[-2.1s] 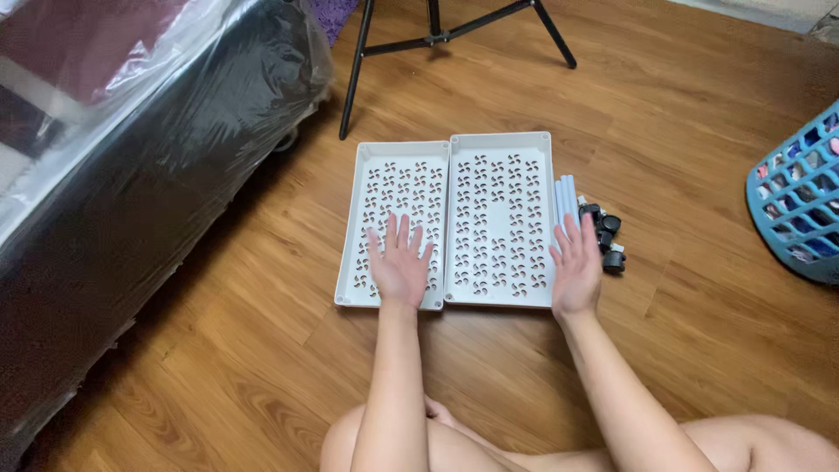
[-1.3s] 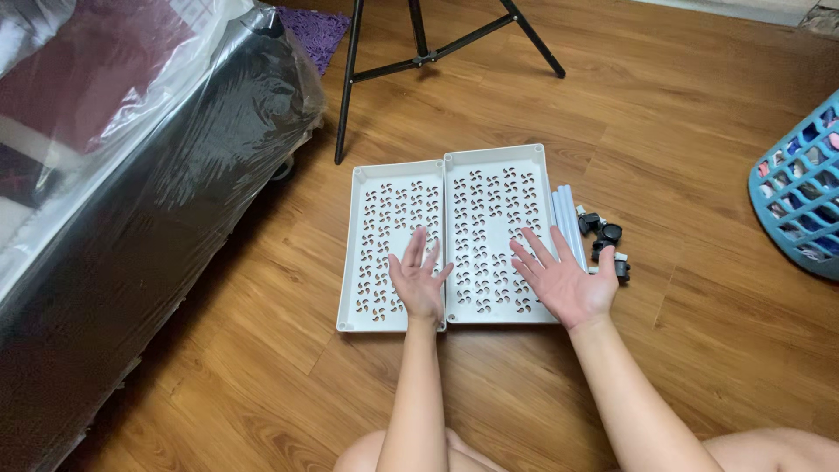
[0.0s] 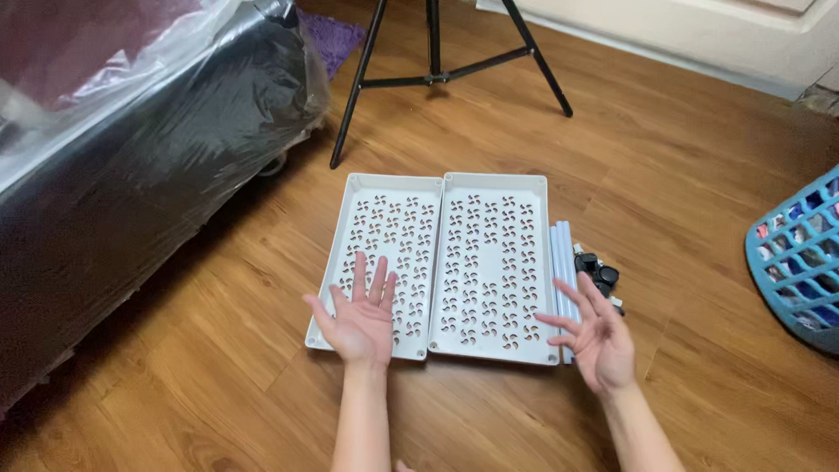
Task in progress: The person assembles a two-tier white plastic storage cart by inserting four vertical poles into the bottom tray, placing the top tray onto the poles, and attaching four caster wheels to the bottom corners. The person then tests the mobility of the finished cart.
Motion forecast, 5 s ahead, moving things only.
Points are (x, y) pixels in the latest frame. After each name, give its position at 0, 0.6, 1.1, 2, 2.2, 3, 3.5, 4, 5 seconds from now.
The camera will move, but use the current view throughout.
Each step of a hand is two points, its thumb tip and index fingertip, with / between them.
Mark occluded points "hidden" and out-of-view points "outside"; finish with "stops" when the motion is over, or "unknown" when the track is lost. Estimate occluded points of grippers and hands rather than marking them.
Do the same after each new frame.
white perforated plastic tray: (380, 262) (380, 262) (388, 261) (374, 197) (401, 165) (502, 225) (498, 261) (493, 262) (352, 165)
white perforated plastic tray: (493, 265) (493, 265) (493, 265) (490, 265) (475, 272) (411, 291) stops
left hand: (317, 295)/(333, 282) (395, 282)/(361, 251) (441, 366)/(431, 340) (329, 293)/(348, 304) (327, 298)/(346, 286) (427, 303)/(442, 282) (439, 290)/(456, 306) (459, 305)/(439, 313) (391, 283)/(340, 283)
right hand: (591, 311)/(586, 275) (524, 326)/(560, 268) (506, 358)/(492, 338) (494, 353)/(486, 341) (473, 358)/(466, 344) (604, 333)/(589, 312) (566, 335)/(553, 312) (549, 333)/(543, 318) (535, 349)/(544, 334)

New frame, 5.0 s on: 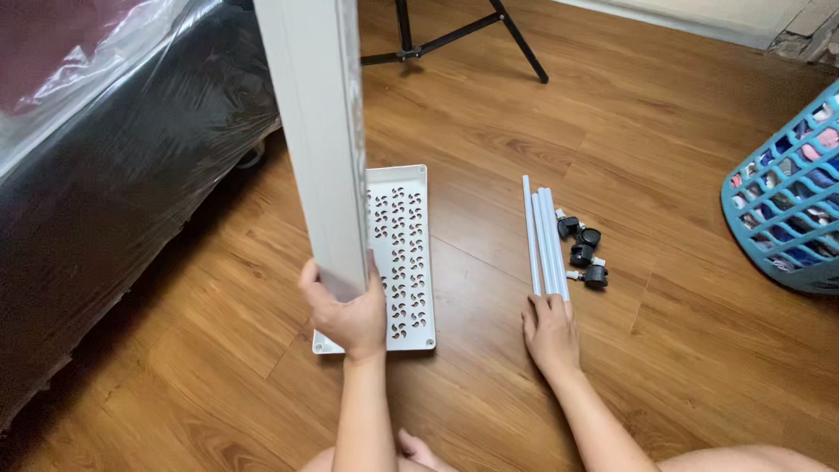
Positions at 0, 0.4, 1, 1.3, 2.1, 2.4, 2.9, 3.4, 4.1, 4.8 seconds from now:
white perforated plastic tray: (321, 138) (365, 141) (509, 213) (478, 236) (460, 228) (477, 219) stops
pale blue-white pole: (531, 235) (530, 242) (464, 214) (538, 286) (603, 198) (567, 106) (537, 84) (535, 64) (528, 89) (526, 104)
left hand: (372, 255)/(320, 258) (394, 262)/(358, 260) (531, 304)/(511, 303) (523, 315)/(509, 304) (516, 280)/(500, 264) (496, 319)/(470, 255) (500, 314)/(471, 248) (530, 133)/(506, 91) (529, 139)/(527, 128) (508, 217)/(485, 180)
right hand: (524, 313)/(532, 298) (521, 315)/(527, 292) (519, 305)/(541, 300) (542, 296)/(541, 289) (524, 221)/(527, 220) (526, 140)/(530, 145) (506, 139)/(513, 140) (514, 84)/(519, 84) (507, 77)/(517, 105) (525, 225)/(556, 207)

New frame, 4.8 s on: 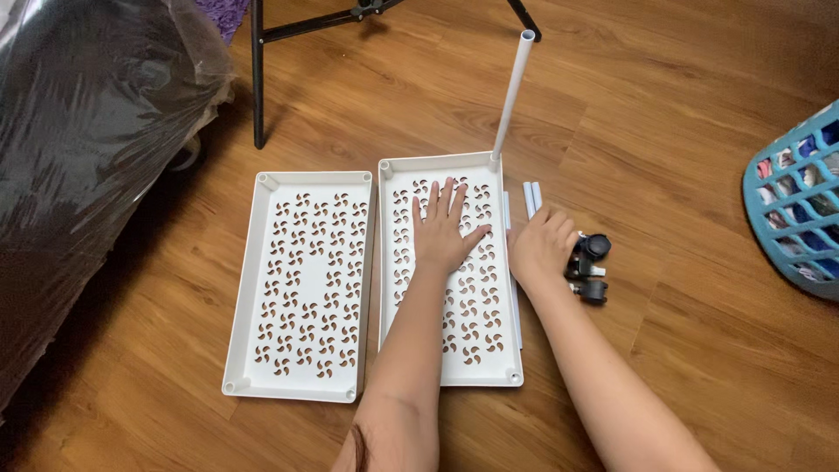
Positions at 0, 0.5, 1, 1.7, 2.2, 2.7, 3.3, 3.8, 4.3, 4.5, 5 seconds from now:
pale blue-white pole: hidden hidden (449, 187) (352, 129) (355, 137) (347, 122) (361, 117) (344, 115) (359, 118) (366, 115) (362, 102)
pale blue-white pole: hidden hidden (480, 177) (467, 291) (468, 296) (468, 292) (467, 297) (468, 292) (466, 292) (466, 293) (465, 283)
pale blue-white pole: hidden hidden (472, 171) (470, 298) (470, 300) (469, 296) (469, 300) (469, 295) (468, 295) (468, 296) (467, 287)
left hand: (490, 228)/(462, 183) (481, 222)/(459, 185) (463, 232)/(470, 216) (385, 134)/(387, 126) (388, 146)/(387, 136) (388, 96)/(374, 129) (397, 103)/(388, 132) (382, 93)/(376, 125) (397, 100)/(386, 131) (404, 95)/(395, 124) (402, 109)/(394, 136)
right hand: (510, 234)/(547, 212) (521, 212)/(535, 203) (469, 139)/(472, 133) (458, 260)/(467, 240) stops

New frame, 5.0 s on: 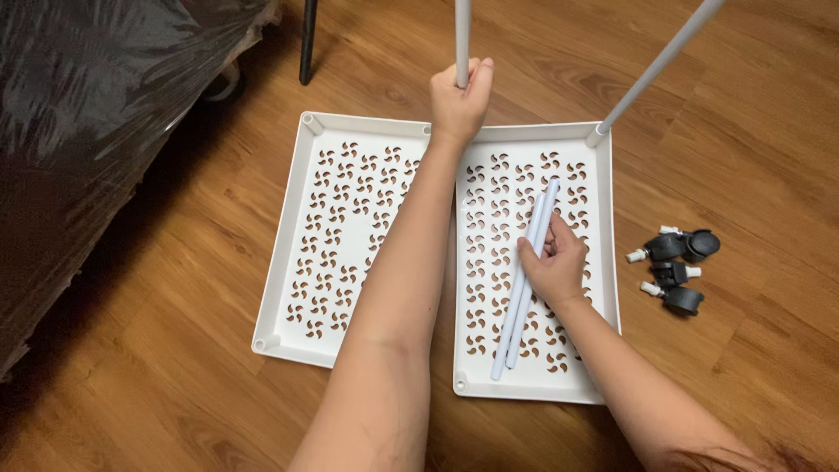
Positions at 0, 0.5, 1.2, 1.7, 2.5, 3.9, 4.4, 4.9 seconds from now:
white perforated plastic tray: (535, 260) (535, 260) (545, 247) (541, 233) (556, 211) (492, 236) (476, 241) (484, 245)
pale blue-white pole: (461, 59) (352, 353) stops
pale blue-white pole: (526, 279) (539, 250) (730, 321) (536, 353) (526, 322) (683, 251) (645, 242) (645, 245)
pale blue-white pole: (527, 283) (568, 254) (827, 334) (563, 368) (536, 343) (724, 258) (676, 251) (677, 237)
left hand: (487, 73)/(472, 104) (523, 252)/(500, 210) (563, 338)/(548, 268) (488, 333)/(502, 323) (499, 299)/(504, 284) (618, 285)/(606, 272) (601, 286)/(588, 259) (603, 293)/(606, 266)
right hand: (524, 249)/(535, 227) (570, 206)/(565, 197) (788, 245)/(760, 280) (547, 318)/(544, 335) (510, 293)/(530, 320) (683, 218)/(698, 249) (644, 222)/(665, 245) (634, 232)/(656, 240)

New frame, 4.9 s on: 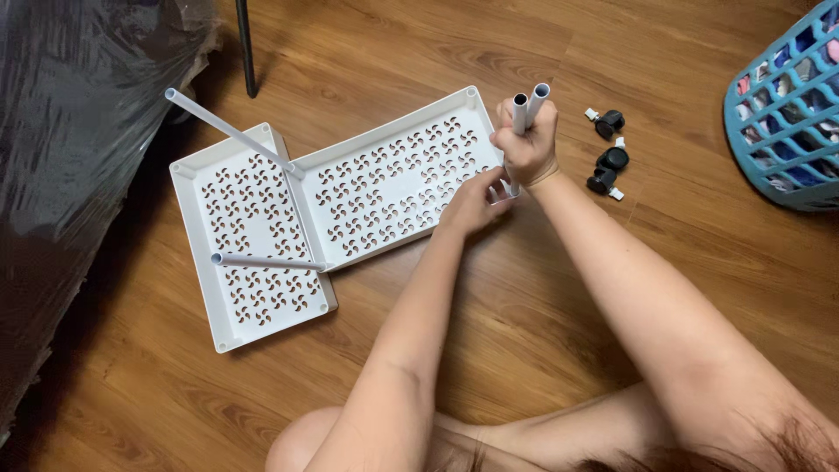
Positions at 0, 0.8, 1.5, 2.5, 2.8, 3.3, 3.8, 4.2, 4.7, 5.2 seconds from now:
white perforated plastic tray: (399, 181) (398, 177) (415, 188) (422, 201) stops
white perforated plastic tray: (250, 236) (250, 236) (250, 236) (250, 236) (250, 236) (250, 236) (250, 236) (250, 236) (250, 236) (222, 226)
pale blue-white pole: (516, 144) (540, 150) (556, 199) (556, 199) (556, 199) (556, 199) (556, 196) stops
pale blue-white pole: (527, 126) (560, 129) (650, 60) (553, 23) (524, 35) (510, 67) (515, 57) stops
left hand: (511, 203)/(509, 179) (515, 199)/(509, 183) (463, 168)/(455, 109) (459, 209)/(484, 101) (459, 208)/(485, 101) (462, 174)/(488, 108) (487, 214)/(486, 166) (493, 212)/(476, 163) (244, 121)/(232, 94) (277, 221)/(265, 210)
right hand: (500, 133)/(518, 135) (524, 117)/(545, 136) (639, 10)/(626, 59) outside/(543, 21) outside/(509, 38) (486, 59)/(508, 48) (527, 163)/(545, 200) (533, 160)/(549, 193) (535, 167)/(552, 196) (528, 175)/(549, 200)

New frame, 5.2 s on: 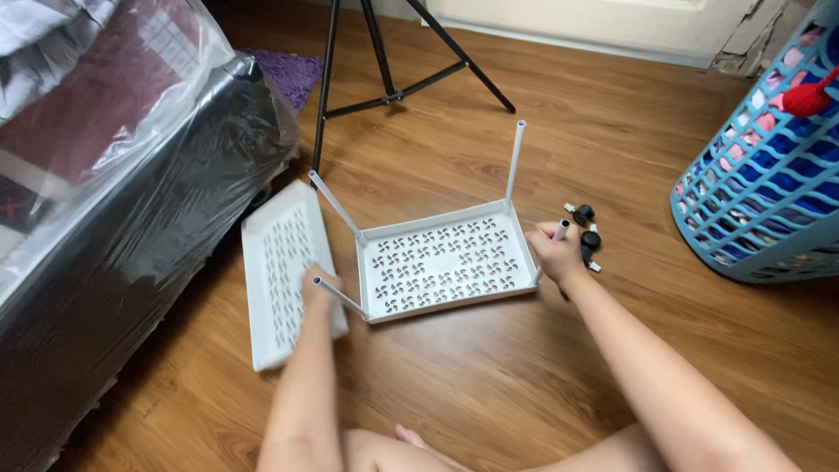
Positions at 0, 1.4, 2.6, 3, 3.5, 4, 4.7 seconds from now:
white perforated plastic tray: (443, 262) (443, 262) (443, 262) (443, 262) (465, 296) (515, 391) (493, 389)
white perforated plastic tray: (288, 275) (443, 199) (434, 199) (435, 199) (439, 193) (453, 221) (435, 233)
pale blue-white pole: (337, 205) hidden hidden hidden hidden (379, 328) (377, 344)
pale blue-white pole: (341, 298) (341, 298) (341, 298) (341, 298) (352, 340) (363, 356) (357, 344)
pale blue-white pole: (552, 249) (560, 270) (560, 270) (560, 270) (578, 277) (621, 308) (544, 213)
pale blue-white pole: (514, 164) hidden hidden hidden hidden (563, 287) (543, 297)
left hand: (328, 278)/(318, 270) (357, 258)/(321, 233) (302, 259)/(317, 241) (297, 273)/(323, 243) (358, 263)/(293, 230) (373, 248)/(328, 222) (366, 245)/(333, 238)
right hand: (530, 237)/(546, 256) (585, 177)/(570, 182) (586, 204)/(564, 201) (587, 201)/(566, 199) (607, 159)/(584, 182) (573, 153)/(577, 193) (543, 210)/(554, 189)

